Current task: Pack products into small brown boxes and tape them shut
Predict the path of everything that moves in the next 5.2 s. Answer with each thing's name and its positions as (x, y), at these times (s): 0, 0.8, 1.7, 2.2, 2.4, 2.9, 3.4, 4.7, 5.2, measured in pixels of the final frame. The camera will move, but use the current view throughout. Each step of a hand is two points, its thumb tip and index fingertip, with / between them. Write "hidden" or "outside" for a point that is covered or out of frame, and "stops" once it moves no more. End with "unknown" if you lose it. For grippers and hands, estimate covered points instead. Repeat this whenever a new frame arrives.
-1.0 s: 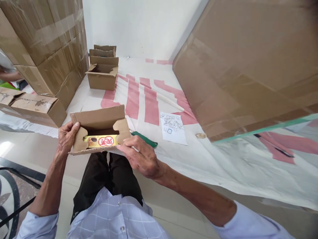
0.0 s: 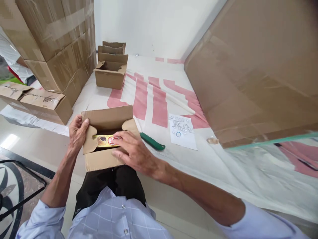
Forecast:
small brown cardboard box: (108, 139) (114, 137) (149, 149) (149, 149) (149, 149) (149, 149) (149, 149) (149, 149) (120, 122)
yellow snack box: (108, 141) (113, 130) (139, 89) (127, 90) (137, 62) (117, 76) (114, 83) (131, 81) (114, 91)
left hand: (91, 119)/(87, 121) (96, 130)/(93, 110) (114, 113)/(103, 83) (107, 79)/(100, 57) (110, 89)/(96, 62) (110, 88)/(104, 72) (107, 92)/(103, 83) (111, 113)/(107, 100) (121, 148)/(126, 140)
right hand: (113, 151)/(111, 146) (120, 131)/(118, 127) (161, 78)/(151, 76) (147, 89)/(142, 78) (149, 83)/(147, 76) (125, 86)/(127, 82) (121, 88)/(125, 87) (133, 94)/(140, 89) (118, 97)/(124, 95)

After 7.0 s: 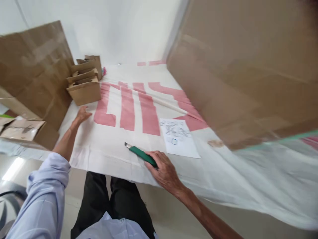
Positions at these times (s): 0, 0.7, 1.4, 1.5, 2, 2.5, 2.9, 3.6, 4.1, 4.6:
green utility knife: (142, 155) (142, 158) (141, 157) (140, 156) (147, 159) (150, 169) (150, 169) hidden hidden hidden
small brown cardboard box with white label: (31, 133) (31, 133) (75, 139) (80, 141) (109, 155) (119, 157) (121, 155) (113, 160) (115, 159) (114, 158)
right hand: (147, 161)/(145, 155) (146, 164)/(145, 158) (146, 162)/(143, 156) (145, 161)/(143, 155) (143, 158)/(142, 152) (146, 151)/(143, 144) (150, 151)/(146, 146) (104, 167)/(102, 168) (111, 163)/(110, 164) (110, 163)/(109, 162)

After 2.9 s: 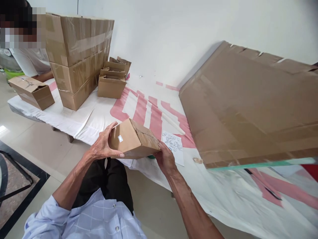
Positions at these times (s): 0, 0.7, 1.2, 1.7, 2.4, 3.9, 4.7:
small brown cardboard box with white label: (133, 139) (133, 138) (134, 139) (133, 138) (135, 138) (140, 140) (142, 140)
left hand: (124, 159)/(117, 122) (133, 159)/(130, 126) (135, 158)/(134, 128) (136, 158)/(134, 126) (137, 160)/(135, 124) (140, 162)/(138, 126) (142, 163)/(140, 127)
right hand: (157, 143)/(152, 140) (135, 135)/(131, 136) (137, 136)/(134, 137) (135, 136)/(132, 137) (138, 135)/(135, 138) (143, 138)/(138, 141) (147, 140)/(141, 143)

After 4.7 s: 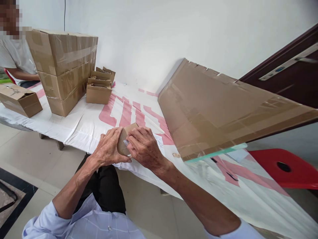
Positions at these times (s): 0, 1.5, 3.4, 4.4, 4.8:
right hand: (132, 140)/(126, 143) (131, 139)/(126, 143) (147, 160)/(137, 154) (128, 138)/(125, 140) (129, 139)/(128, 142)

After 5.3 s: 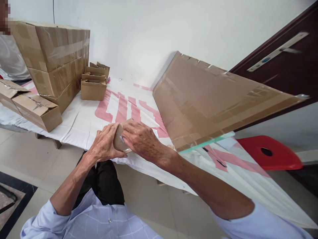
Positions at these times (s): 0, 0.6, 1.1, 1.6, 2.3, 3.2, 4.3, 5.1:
green utility knife: hidden hidden hidden hidden hidden hidden (136, 133) (110, 127)
small brown cardboard box with white label: (122, 138) (123, 138) (123, 137) (124, 138) (125, 139) (110, 139) stops
left hand: (123, 156)/(122, 125) (124, 161)/(123, 126) (123, 158)/(123, 127) (123, 158)/(124, 127) (124, 159)/(125, 128) (101, 155)/(95, 125) (95, 150)/(90, 137) (96, 149)/(91, 136)
right hand: (125, 134)/(123, 138) (121, 136)/(122, 142) (122, 137)/(122, 142) (123, 136)/(122, 142) (126, 137)/(124, 144) (122, 137)/(115, 131) (141, 136)/(140, 139) (113, 127)/(115, 128)

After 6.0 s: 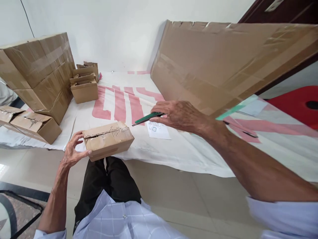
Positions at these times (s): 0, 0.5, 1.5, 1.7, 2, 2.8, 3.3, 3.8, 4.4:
green utility knife: (130, 129) (144, 128) (144, 121) (140, 119) (139, 122) hidden hidden hidden (140, 148)
small brown cardboard box with white label: (108, 140) (102, 139) (103, 140) (103, 139) (102, 137) (100, 137) (102, 141) (106, 142) (107, 141)
left hand: (91, 151)/(86, 138) (85, 151)/(84, 135) (86, 151)/(84, 133) (86, 150)/(84, 131) (86, 150)/(82, 127) (82, 142)/(82, 127) (94, 161)/(84, 128) (95, 159)/(85, 128) (95, 157)/(86, 128)

